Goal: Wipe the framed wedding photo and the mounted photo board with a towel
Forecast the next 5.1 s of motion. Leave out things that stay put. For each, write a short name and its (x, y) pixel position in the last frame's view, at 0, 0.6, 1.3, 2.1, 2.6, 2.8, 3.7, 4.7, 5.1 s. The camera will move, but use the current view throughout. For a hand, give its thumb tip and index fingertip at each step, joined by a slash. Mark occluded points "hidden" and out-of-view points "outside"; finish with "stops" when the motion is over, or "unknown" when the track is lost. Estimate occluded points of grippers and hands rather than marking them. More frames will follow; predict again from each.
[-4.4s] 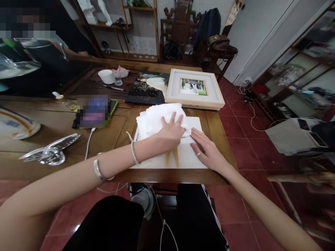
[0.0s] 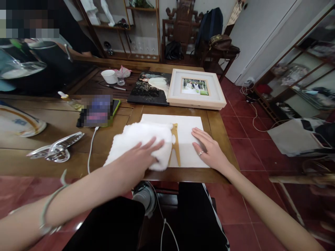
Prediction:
white towel: (140, 146) (158, 168) (159, 128) (163, 123) (167, 147) (167, 122) (177, 126) (186, 118) (153, 115)
left hand: (143, 166)/(157, 165) (171, 191)/(171, 191) (168, 149)/(178, 145) (175, 138)/(181, 134) (183, 169)/(188, 160) (181, 138)/(185, 133) (191, 143)/(195, 138) (198, 126)/(198, 130) (159, 126)/(164, 129)
right hand: (194, 144)/(189, 133) (194, 143)/(189, 133) (194, 143)/(190, 134) (194, 143)/(189, 133) (197, 142)/(189, 132) (197, 142)/(189, 132) (208, 134)/(202, 123) (194, 143)/(188, 134) (195, 144)/(189, 134)

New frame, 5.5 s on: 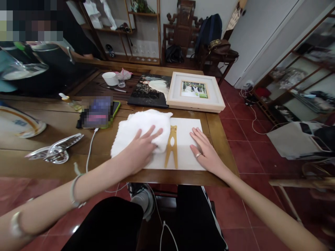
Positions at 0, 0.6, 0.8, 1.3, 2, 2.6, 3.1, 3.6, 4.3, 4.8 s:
white towel: (141, 132) (136, 121) (138, 128) (139, 135) (148, 154) (150, 136) (146, 132) (152, 167) (160, 145) (161, 124)
left hand: (147, 153)/(154, 154) (148, 135)/(152, 130) (147, 147)/(152, 144) (149, 154)/(157, 151) (155, 177)/(156, 178) (156, 156)/(161, 155) (154, 150)/(158, 148) (156, 191)/(161, 188) (171, 168)/(179, 164) (176, 136)/(178, 133)

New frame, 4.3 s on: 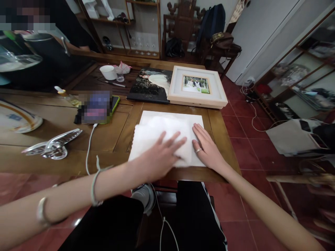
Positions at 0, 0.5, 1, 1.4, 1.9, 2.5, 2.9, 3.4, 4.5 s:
white towel: (161, 142) (162, 119) (166, 150) (166, 125) (183, 159) (181, 117) (167, 115) (145, 126) (130, 165)
left hand: (172, 164)/(180, 160) (177, 132)/(179, 129) (181, 172)/(185, 164) (180, 141)/(185, 138) (204, 186)/(202, 181) (189, 126)/(193, 129) (177, 124)/(183, 127) (148, 144)/(160, 145) (134, 186)/(150, 184)
right hand: (193, 140)/(191, 126) (193, 141)/(191, 126) (195, 140)/(191, 125) (194, 139)/(191, 125) (206, 131)/(199, 121) (192, 141)/(189, 127) stops

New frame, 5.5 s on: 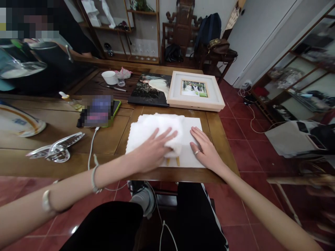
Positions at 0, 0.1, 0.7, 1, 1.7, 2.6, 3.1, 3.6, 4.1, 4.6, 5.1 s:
white towel: (155, 137) (157, 125) (156, 149) (159, 118) (164, 142) (167, 126) (163, 148) (165, 132) (163, 127) (156, 166) (145, 119)
left hand: (161, 155)/(169, 154) (162, 141)/(172, 139) (167, 169)/(173, 165) (172, 125)/(174, 128) (181, 158)/(184, 152) (186, 138)/(188, 134) (178, 165)/(183, 159) (181, 147)/(184, 144) (172, 139)/(178, 138) (168, 187)/(177, 179) (150, 133)/(159, 134)
right hand: (191, 143)/(188, 130) (191, 143)/(188, 130) (191, 143)/(188, 130) (191, 143)/(188, 130) (194, 141)/(189, 129) (201, 136)/(197, 124) (195, 140)/(192, 128) (193, 143)/(188, 130) stops

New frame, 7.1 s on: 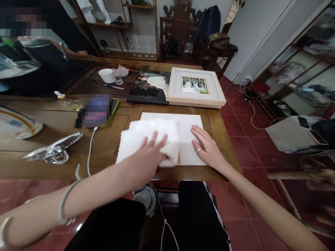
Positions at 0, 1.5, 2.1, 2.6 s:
white towel: (149, 142) (168, 122) (167, 125) (157, 121)
left hand: (151, 166)/(164, 159) (181, 133)/(185, 131) (186, 134)/(187, 134) (181, 130)/(182, 130)

